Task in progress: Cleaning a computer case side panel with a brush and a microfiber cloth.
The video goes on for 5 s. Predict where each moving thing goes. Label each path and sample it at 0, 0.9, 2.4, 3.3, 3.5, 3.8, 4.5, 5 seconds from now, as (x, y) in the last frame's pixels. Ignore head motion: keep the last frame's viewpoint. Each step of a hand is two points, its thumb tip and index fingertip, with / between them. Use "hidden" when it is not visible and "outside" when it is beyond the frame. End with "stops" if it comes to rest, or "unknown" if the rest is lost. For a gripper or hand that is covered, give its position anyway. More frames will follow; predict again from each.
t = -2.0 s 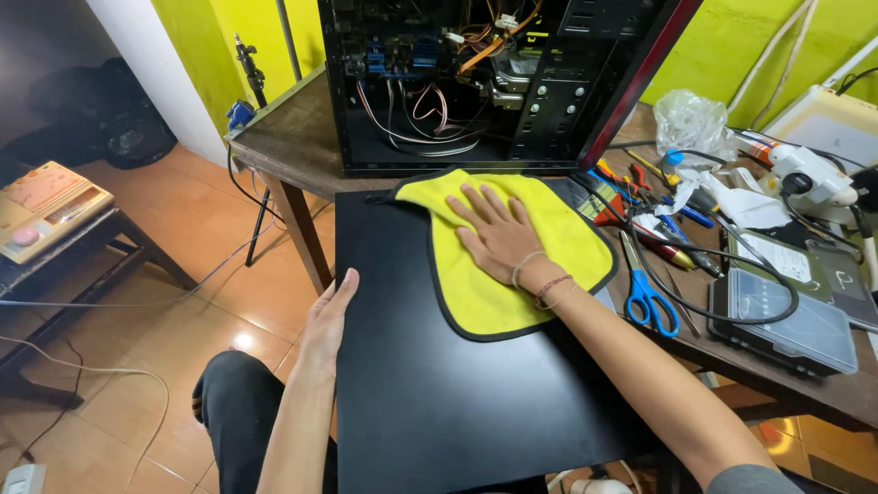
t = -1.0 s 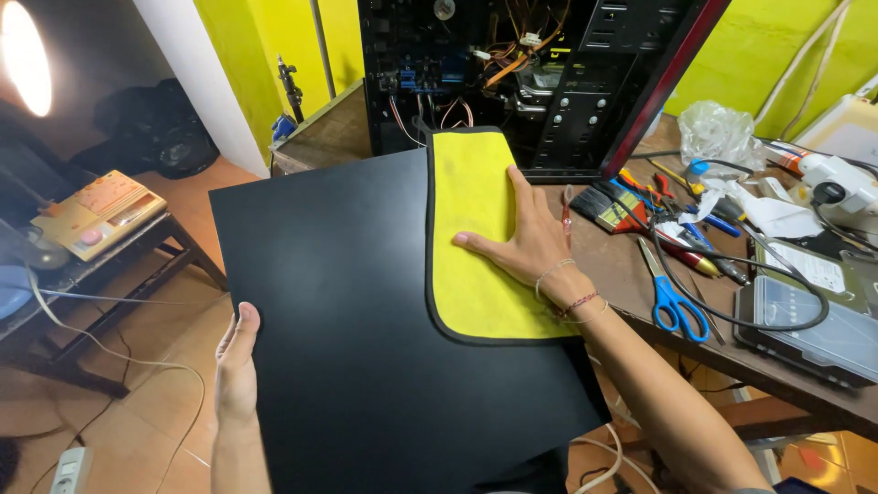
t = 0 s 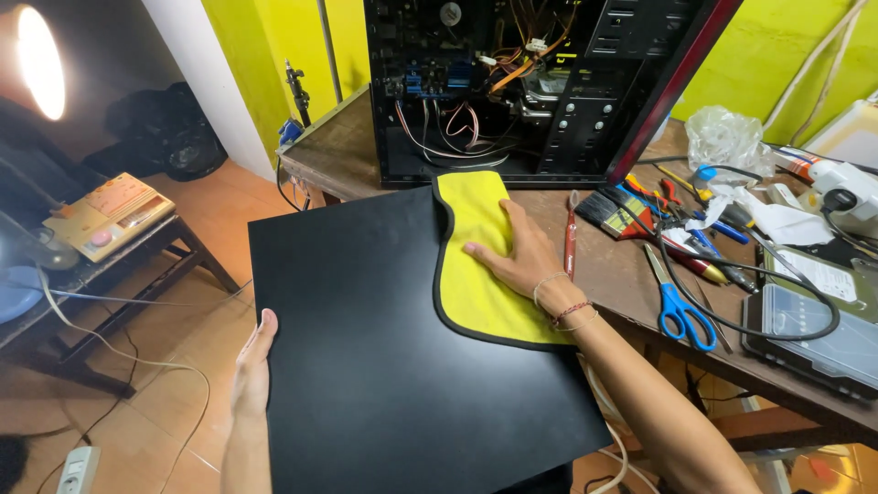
black computer case side panel: (418, 340) (467, 339) (475, 314) (464, 288) (468, 286) (482, 280) (478, 271) (471, 271)
yellow microfiber cloth: (490, 263) (574, 274) (546, 248) (531, 229) (533, 229) (534, 231) (431, 317) (488, 248)
left hand: (267, 319)/(275, 311) (312, 308)/(320, 295) (336, 255)/(348, 263) (343, 221)/(355, 234) (338, 222)/(359, 234) (335, 315)/(364, 302) (339, 349)/(361, 329) (360, 392)/(365, 360)
right hand: (472, 249)/(506, 202) (587, 232)/(584, 216) (497, 255)/(488, 233) (488, 228)/(481, 209) (489, 231)/(483, 212) (491, 239)/(486, 210) (386, 354)/(361, 308) (446, 249)/(433, 220)

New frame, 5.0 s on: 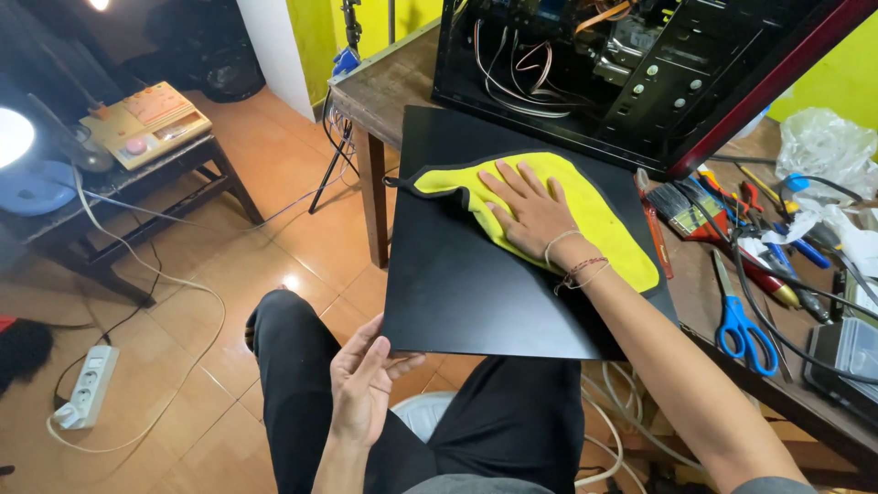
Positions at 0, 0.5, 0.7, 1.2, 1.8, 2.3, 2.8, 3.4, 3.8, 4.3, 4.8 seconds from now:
black computer case side panel: (521, 236) (527, 236) (523, 240) (523, 240) (527, 239) (520, 238) (531, 245) (524, 249) (523, 252) (502, 269) (499, 279)
yellow microfiber cloth: (538, 217) (471, 288) (513, 234) (453, 328) (558, 293) (533, 329) (462, 343) (642, 325) (561, 323) (502, 341) (573, 226)
left hand: (383, 342)/(392, 311) (392, 358)/(398, 335) (402, 361)/(391, 317) (397, 359)/(395, 334) (400, 355)/(392, 315) (386, 356)/(382, 318) (393, 367)/(388, 327) (397, 370)/(391, 328) (422, 354)/(426, 332) (393, 394)/(387, 358) (398, 398)/(392, 351)
right hand: (492, 210)/(483, 177) (422, 319)/(398, 271) (458, 248)/(451, 206) (400, 362)/(371, 314) (499, 293)/(498, 244) (495, 354)/(465, 316) (420, 368)/(387, 330) (598, 332)/(593, 285) (513, 341)/(505, 287) (447, 365)/(427, 311) (514, 208)/(524, 172)

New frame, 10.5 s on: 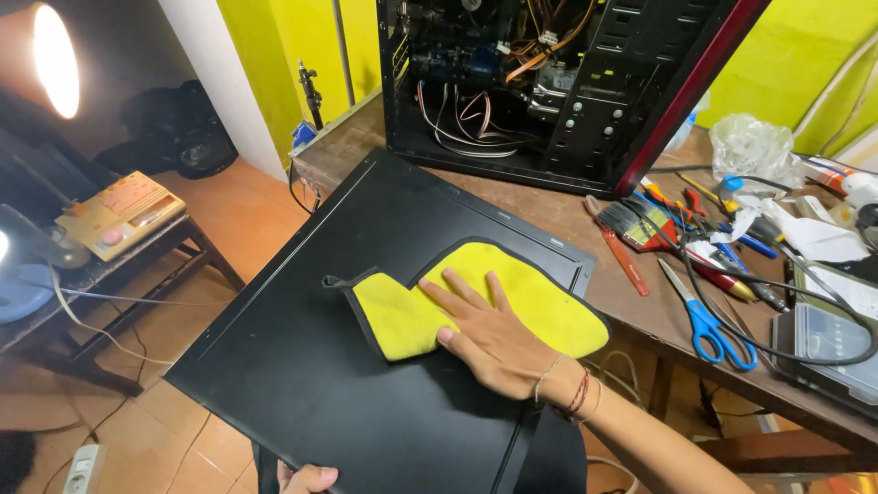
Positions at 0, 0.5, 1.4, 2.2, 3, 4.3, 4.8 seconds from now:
black computer case side panel: (405, 327) (430, 330) (435, 322) (433, 316) (433, 320) (444, 321) (441, 317)
yellow microfiber cloth: (477, 305) (507, 293) (455, 324) (475, 265) (461, 272) (413, 232) (336, 308)
left hand: (319, 483)/(308, 435) (372, 445)/(348, 389) (391, 427)/(367, 375) (397, 427)/(370, 376) (389, 426)/(336, 364) (395, 427)/(380, 378) (394, 423)/(372, 372)
right hand: (446, 330)/(426, 289) (477, 301)/(448, 284) (434, 334)/(415, 287) (465, 255)/(460, 255) (414, 324)/(395, 278) (384, 254)/(370, 230) (281, 360)/(258, 341)

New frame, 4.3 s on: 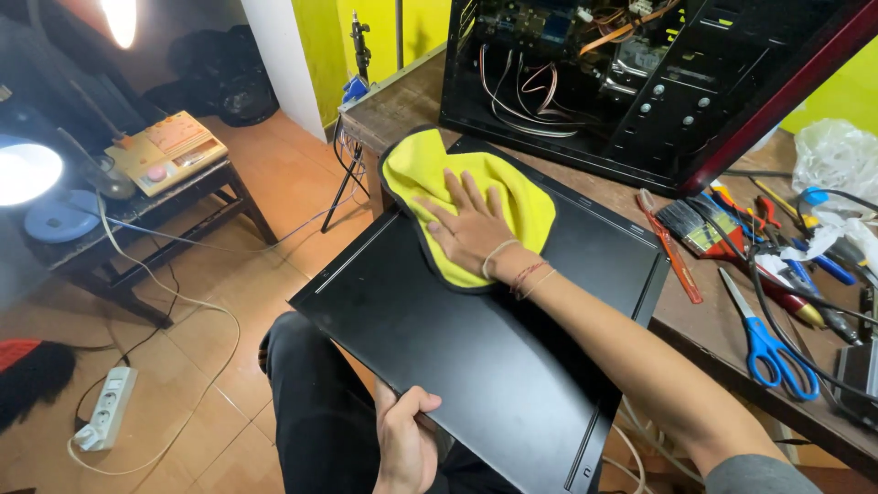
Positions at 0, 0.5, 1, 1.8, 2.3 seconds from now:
yellow microfiber cloth: (466, 206) (381, 276) (423, 300) (580, 235) (507, 379)
left hand: (430, 406)/(416, 354) (429, 401)/(409, 346) (415, 383)/(444, 355) (410, 374)/(427, 377) (400, 376)/(438, 357)
right hand: (434, 226)/(420, 198) (323, 322)/(299, 299) (426, 373)/(399, 366) (544, 270)/(543, 223) (560, 351)/(541, 376)

